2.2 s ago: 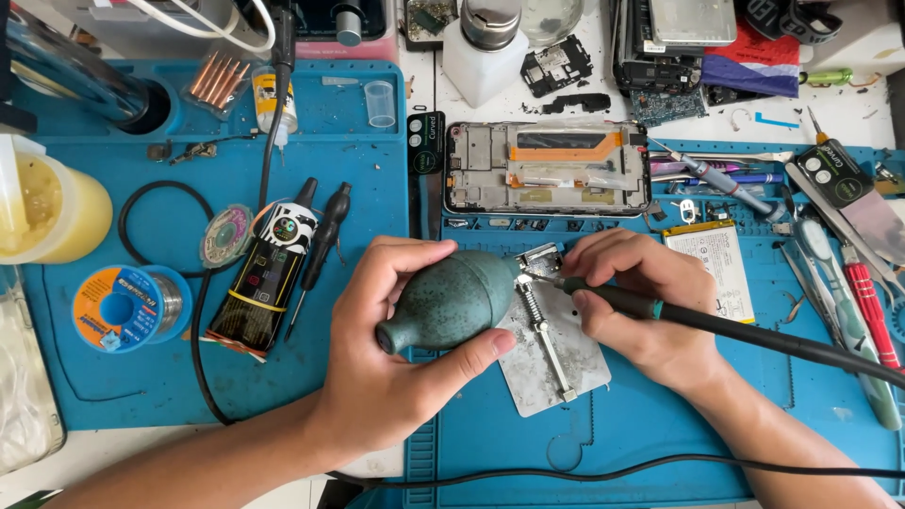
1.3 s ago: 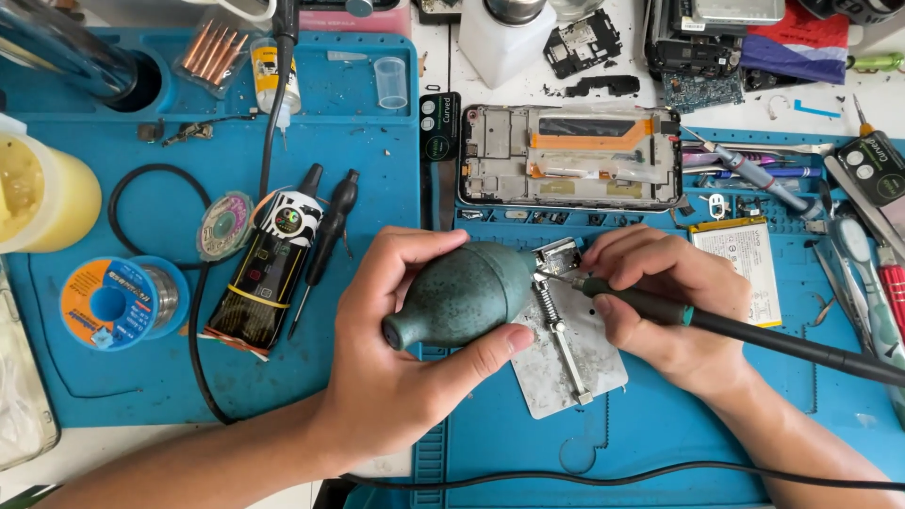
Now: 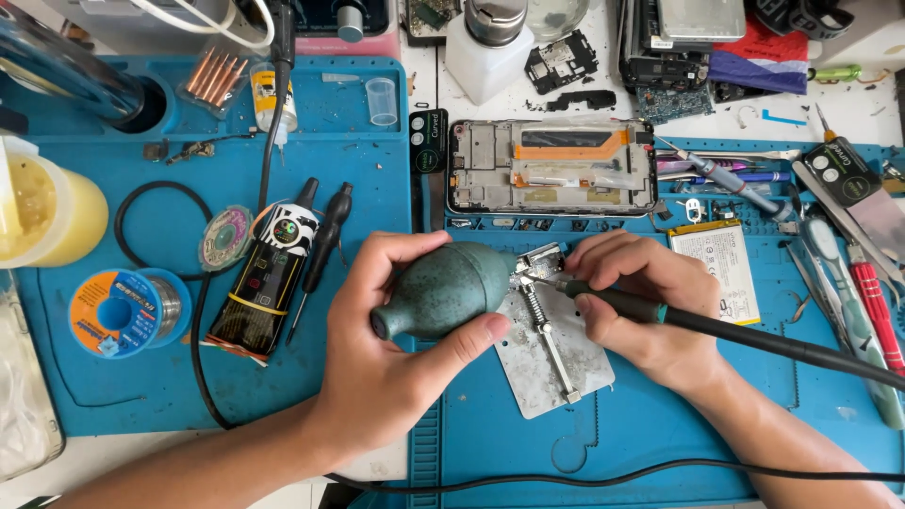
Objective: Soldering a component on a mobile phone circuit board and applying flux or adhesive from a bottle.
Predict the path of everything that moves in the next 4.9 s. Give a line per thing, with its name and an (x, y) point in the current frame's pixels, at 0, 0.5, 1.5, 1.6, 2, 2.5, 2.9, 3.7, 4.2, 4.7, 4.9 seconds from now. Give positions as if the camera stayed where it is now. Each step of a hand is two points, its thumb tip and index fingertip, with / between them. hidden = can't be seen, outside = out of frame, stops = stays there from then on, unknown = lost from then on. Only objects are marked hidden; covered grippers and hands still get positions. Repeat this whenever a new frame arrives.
green rubber air blower bulb: (450, 288) (448, 291) (451, 291) (450, 290) (451, 291) (452, 292) (451, 293) (436, 300) (431, 289) (439, 298) (438, 299)
left hand: (497, 328)/(449, 253) (496, 330)/(449, 252) (498, 330)/(452, 253) (500, 328)/(452, 255) (501, 330)/(453, 255) (501, 328)/(451, 256) (497, 332)/(452, 253) (484, 327)/(437, 277) (474, 308)/(429, 266) (487, 324)/(439, 269) (487, 328)/(438, 270)

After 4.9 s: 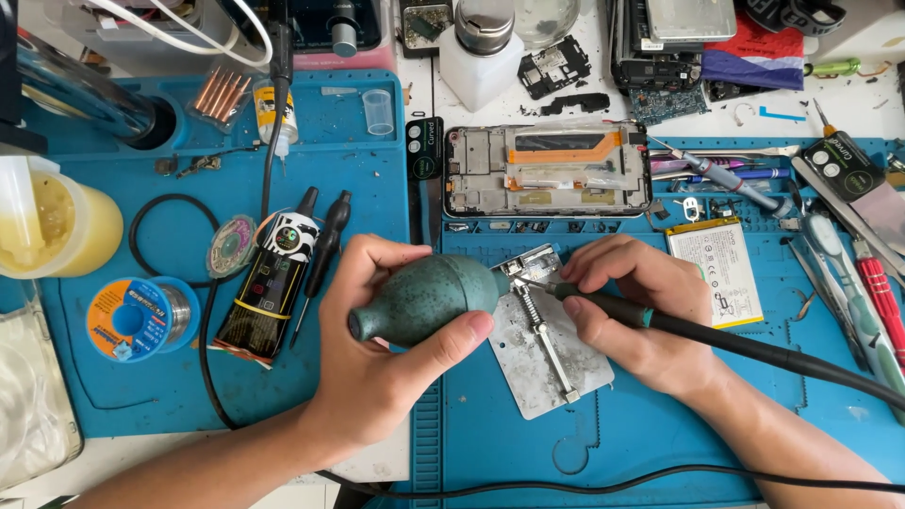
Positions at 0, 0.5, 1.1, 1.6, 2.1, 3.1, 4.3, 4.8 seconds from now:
green rubber air blower bulb: (431, 300) (431, 295) (442, 279) stops
black and green soldering iron: (646, 318) (647, 307) (643, 297) (648, 299) (657, 294) (648, 305) stops
left hand: (478, 327)/(431, 271) (477, 321)/(430, 264) (475, 308)/(436, 245) (467, 301)/(431, 246) stops

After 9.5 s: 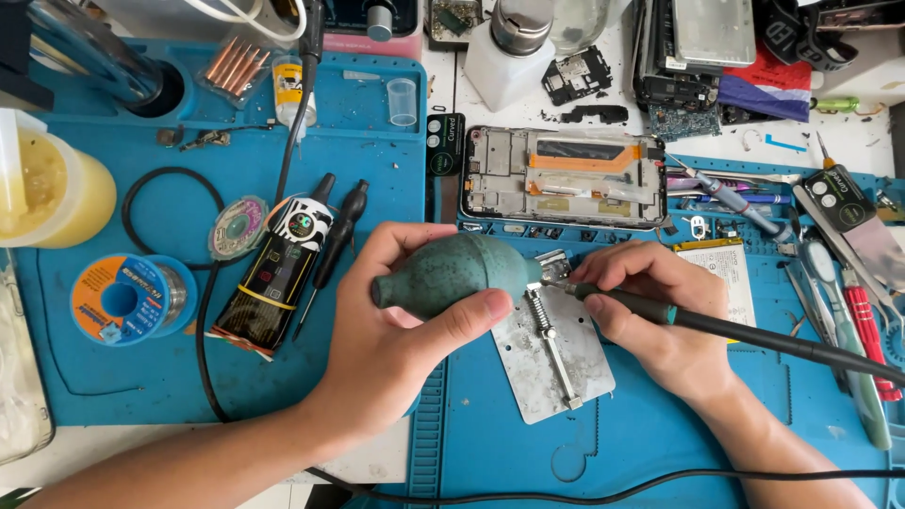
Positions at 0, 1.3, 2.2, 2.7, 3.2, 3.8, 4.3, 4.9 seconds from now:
green rubber air blower bulb: (458, 276) (463, 305) (459, 300) (471, 391) (447, 378) (464, 375) (466, 346) (475, 337)
black and green soldering iron: (670, 315) (671, 318) (795, 305) (576, 11) outside outside outside outside
metal PCB holder with phone circuit board: (552, 344) (552, 344) (552, 344) (552, 344) (552, 344) (552, 344) (552, 344) (577, 366)
left hand: (495, 306)/(456, 246) (500, 317)/(459, 288) (499, 324)/(453, 265) (519, 448)/(462, 328) (502, 444)/(432, 316) (513, 434)/(453, 310) (511, 397)/(453, 291) (471, 353)/(474, 281)
right hand: (587, 298)/(605, 293) (595, 307)/(613, 296) (699, 287)/(750, 277) (555, 41)/outside outside (514, 3)/outside (610, 367)/(609, 324) (600, 452)/(590, 418)

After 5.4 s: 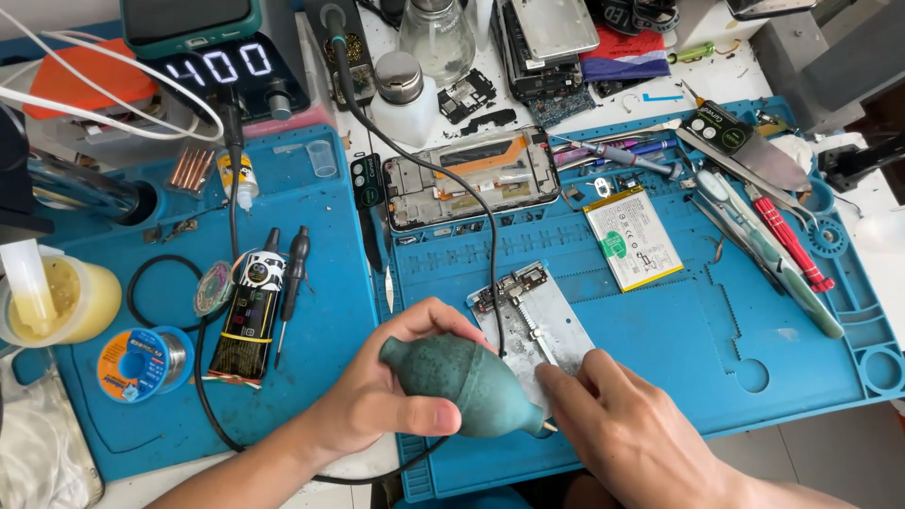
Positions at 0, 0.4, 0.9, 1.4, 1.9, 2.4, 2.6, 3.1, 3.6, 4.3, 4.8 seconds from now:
green rubber air blower bulb: (461, 385) (456, 381) (445, 339) (430, 338) (439, 328) (437, 320) stops
metal PCB holder with phone circuit board: (537, 339) (569, 333) stops
translucent squeeze bottle with nozzle: hidden hidden outside outside (819, 258) (671, 254) (672, 256) stops
left hand: (455, 408)/(475, 344) (448, 406)/(472, 344) (469, 377)/(441, 302) (448, 380)/(421, 291) (461, 357)/(430, 291) (460, 347)/(433, 286) stops
right hand: (550, 404)/(540, 371) (577, 385)/(574, 368) (861, 264)/(884, 274) outside (789, 291)/(821, 210) (667, 282)/(677, 236) (668, 288)/(675, 241) (668, 285)/(672, 243) (676, 287)/(683, 241) (672, 285)/(677, 244) (668, 281)/(676, 244)

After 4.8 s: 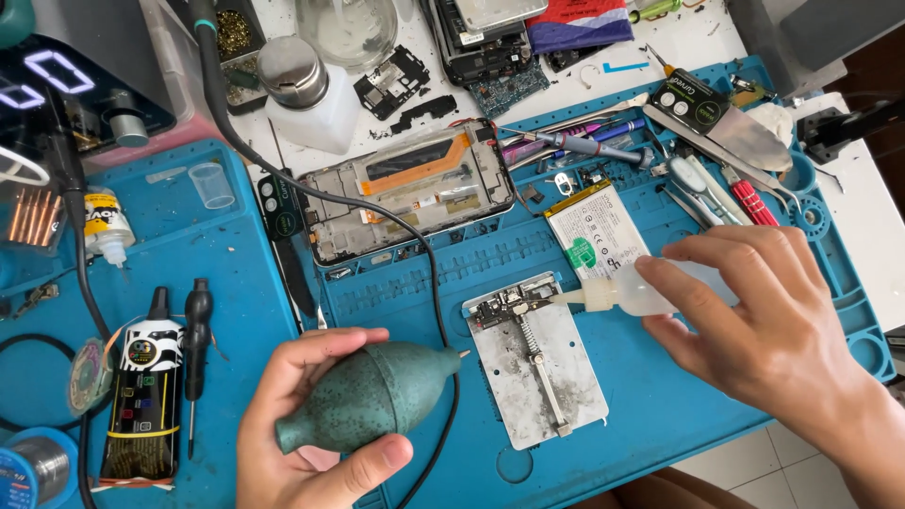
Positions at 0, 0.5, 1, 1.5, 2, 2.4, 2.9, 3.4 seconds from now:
green rubber air blower bulb: (373, 396) (372, 395) (372, 395) (371, 394) (371, 393) (369, 395) (364, 397) (315, 391)
translucent squeeze bottle with nozzle: (652, 287) (659, 291) (665, 298) (662, 295) (657, 296) (655, 298) (819, 267) outside
left hand: (404, 430)/(363, 342) (402, 430)/(360, 338) (403, 429)/(362, 341) (402, 429)/(361, 339) (399, 429)/(359, 338) (399, 432)/(357, 338) (396, 433)/(352, 342) (285, 380)/(301, 336)
right hand: (642, 306)/(649, 264) (648, 315)/(658, 267) (655, 329)/(664, 272) (651, 324)/(660, 270) (645, 323)/(653, 271) (644, 322)/(654, 274) (773, 278)/(839, 228) outside

